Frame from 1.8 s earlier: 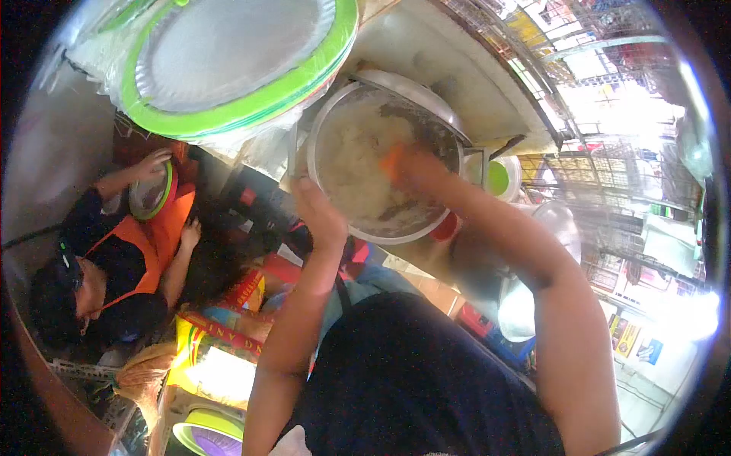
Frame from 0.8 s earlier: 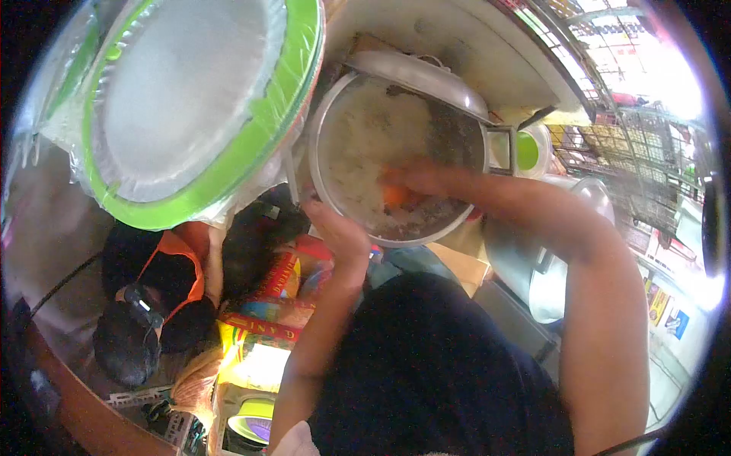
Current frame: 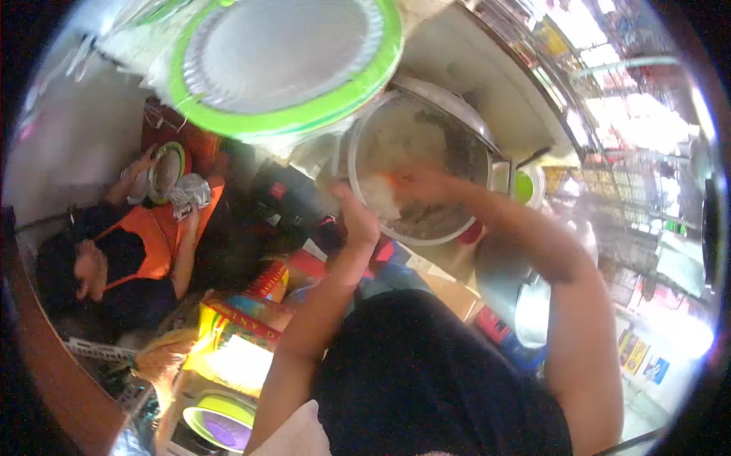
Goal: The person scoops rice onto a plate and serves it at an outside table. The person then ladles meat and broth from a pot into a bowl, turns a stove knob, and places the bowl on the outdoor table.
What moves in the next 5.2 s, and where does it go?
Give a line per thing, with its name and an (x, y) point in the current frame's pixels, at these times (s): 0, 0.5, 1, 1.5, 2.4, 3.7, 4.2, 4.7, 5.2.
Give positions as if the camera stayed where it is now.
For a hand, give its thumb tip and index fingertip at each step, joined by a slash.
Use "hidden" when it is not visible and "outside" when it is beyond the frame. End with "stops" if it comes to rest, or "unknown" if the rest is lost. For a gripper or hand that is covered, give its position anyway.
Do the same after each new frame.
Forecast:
orange rice scoop: (388, 186) (385, 176) (409, 199) (432, 189) (291, 35) (324, 6) outside outside (585, 124)
green-rimmed plate: (283, 46) (283, 46) (283, 46) (283, 46) (273, 46) (292, 31) (338, 26) (342, 33) (287, 73)
left hand: (357, 192)/(353, 175) (325, 186)/(346, 154) (323, 193)/(332, 167) (229, 71)/(231, 66) (193, 92)/(161, 82) (197, 149)/(229, 86) (239, 136)/(273, 66) (215, 210)/(269, 74) (208, 228)/(215, 147)
right hand: (397, 198)/(402, 194) (385, 190)/(382, 185) (421, 201)/(415, 197) (479, 187)/(468, 188) (289, 53)/(293, 41) (357, 18)/outside outside unknown

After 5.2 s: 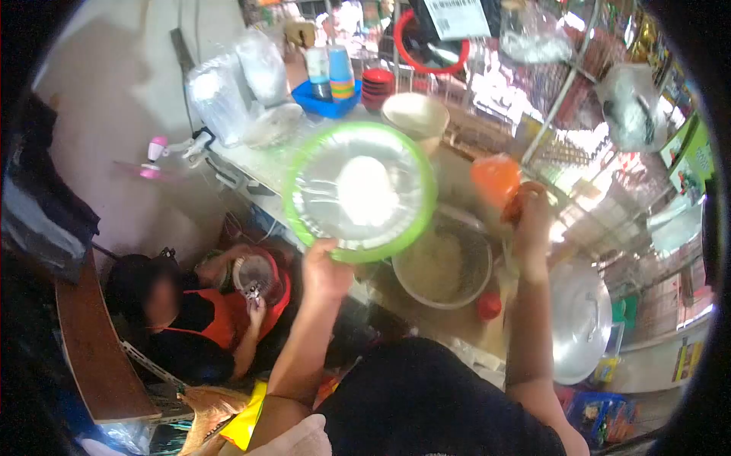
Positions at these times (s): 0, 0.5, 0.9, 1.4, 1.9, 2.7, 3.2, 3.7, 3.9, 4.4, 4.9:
orange rice scoop: (496, 179) (416, 259) (412, 269) (419, 271) (413, 186) (374, 213) (358, 225) (358, 225) (358, 225) hidden hidden
green-rimmed plate: (360, 192) (359, 195) (361, 200) (341, 204) (350, 202) (385, 240) (547, 401) (592, 393) (606, 380) (629, 313) (624, 243)
left hand: (331, 240)/(332, 216) (300, 248)/(294, 225) (306, 251)/(298, 228) (312, 247)/(307, 227) (333, 240)/(337, 219) (326, 285)/(356, 263) (502, 427)/(511, 418) (590, 374)/(590, 380) (612, 356)/(612, 361) (670, 262)/(672, 244) (663, 236)/(672, 235)
right hand: (522, 189)/(519, 185) (421, 255)/(417, 254) (425, 260)/(419, 258) (438, 260)/(430, 256) (426, 200)/(432, 175) (371, 310)/(402, 272) outside/(548, 442) (619, 424)/(612, 407) (627, 400)/(623, 392) (652, 334)/(649, 330) (650, 254)/(647, 249)

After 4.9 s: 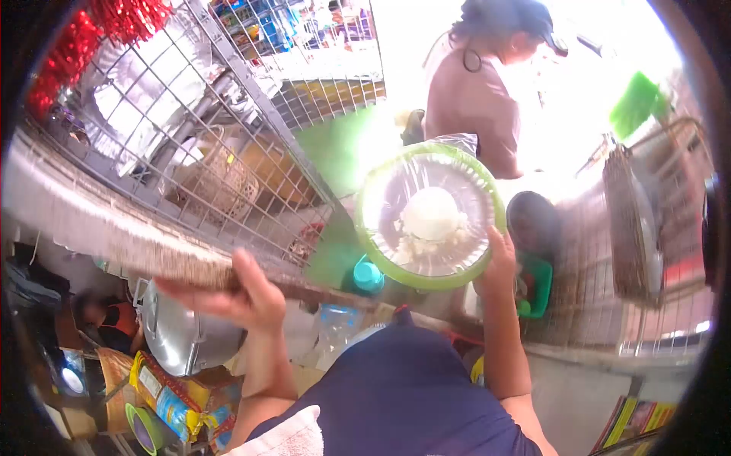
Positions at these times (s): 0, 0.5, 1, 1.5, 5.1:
green-rimmed plate: (431, 214) (374, 95) (373, 56) (424, 33) (430, 46)
wire mesh door: (194, 256) (187, 306) (234, 303) (246, 287) hidden
left hand: (233, 252)/(153, 274) (231, 257)/(158, 273) (219, 309)/(185, 353) (224, 255)/(195, 257) (263, 84)/(241, 103)
right hand: (494, 228)/(484, 216) (425, 89)/(417, 84) (410, 44)/(408, 43) (453, 36)/(448, 36) (444, 59)/(446, 66)

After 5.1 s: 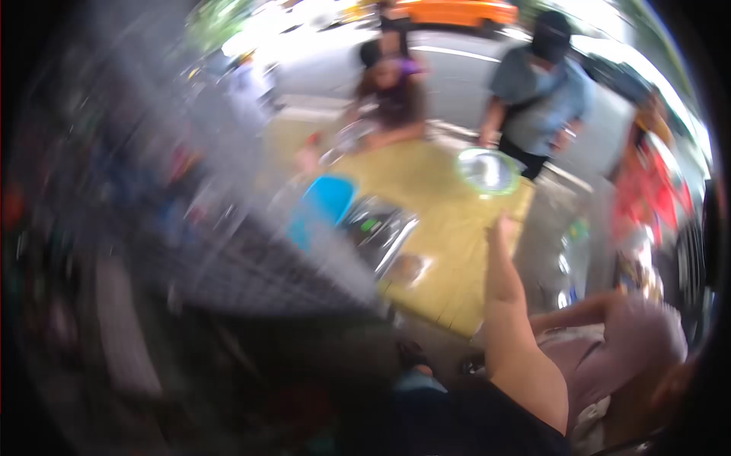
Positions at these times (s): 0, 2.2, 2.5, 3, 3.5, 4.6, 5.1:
large metal pot lid: hidden (143, 449) (143, 449) (143, 449) (147, 447) (191, 429) (200, 426)

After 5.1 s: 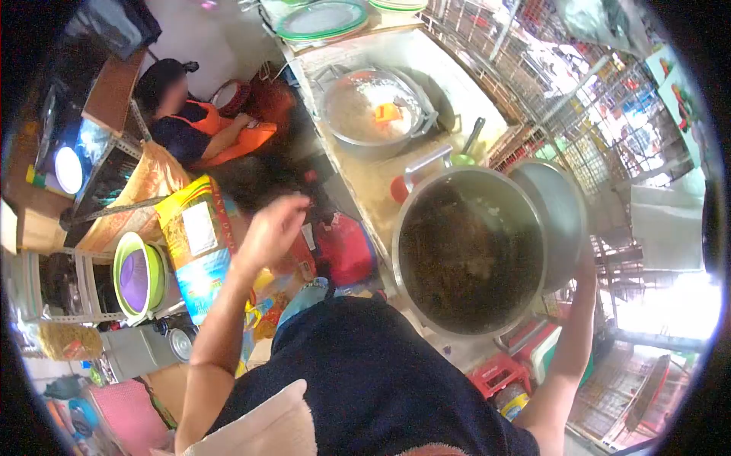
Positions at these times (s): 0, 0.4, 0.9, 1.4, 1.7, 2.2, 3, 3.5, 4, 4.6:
large metal pot lid: (554, 220) (549, 215) (558, 243) stops
metal ladle: (473, 137) (473, 137) (470, 133) (458, 135) (466, 124) (571, 203) hidden hidden (488, 256) (490, 270)
white bowl: hidden hidden outside outside outside outside (300, 109) (336, 171) (330, 248) (331, 333)
left hand: (300, 215)/(304, 200) outside outside outside outside outside (261, 118)/(270, 108) (299, 168)/(316, 167) (300, 261)/(300, 244) (308, 342)/(309, 331)
right hand: (585, 229)/(572, 225) (593, 234)/(597, 228) (479, 120)/(481, 110) (468, 126)/(469, 124) (477, 126)/(474, 121) (563, 189)/(578, 174) (478, 251)/(472, 234) (475, 268)/(470, 255) (521, 266)/(514, 260) (519, 274)/(510, 269)

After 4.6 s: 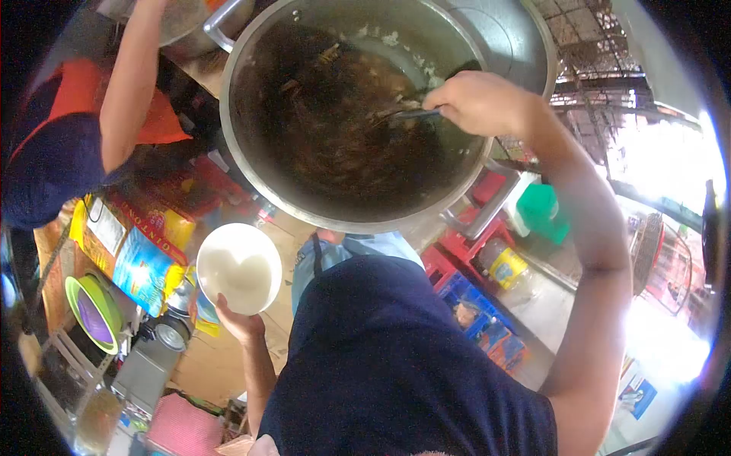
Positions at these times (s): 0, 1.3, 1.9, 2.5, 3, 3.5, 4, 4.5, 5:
metal ladle: (405, 114) (346, 94) (352, 100) (360, 95) (357, 90) (375, 21) outside hidden hidden
white bowl: (240, 269) (304, 303) (302, 304) (300, 311) (287, 329) (272, 187) (284, 126) (189, 309) (228, 327)
left hand: (217, 296)/(219, 278) (307, 332)/(300, 325) (300, 338)/(297, 322) (302, 345)/(295, 323) (286, 373)/(273, 343) (229, 253)/(213, 212) (215, 217)/(228, 142) (194, 389)/(173, 334) (232, 391)/(214, 349)
right hand: (450, 108)/(435, 105) (398, 79)/(383, 80) (381, 88)/(375, 86) (374, 72)/(375, 66) (377, 62)/(378, 56) outside unknown

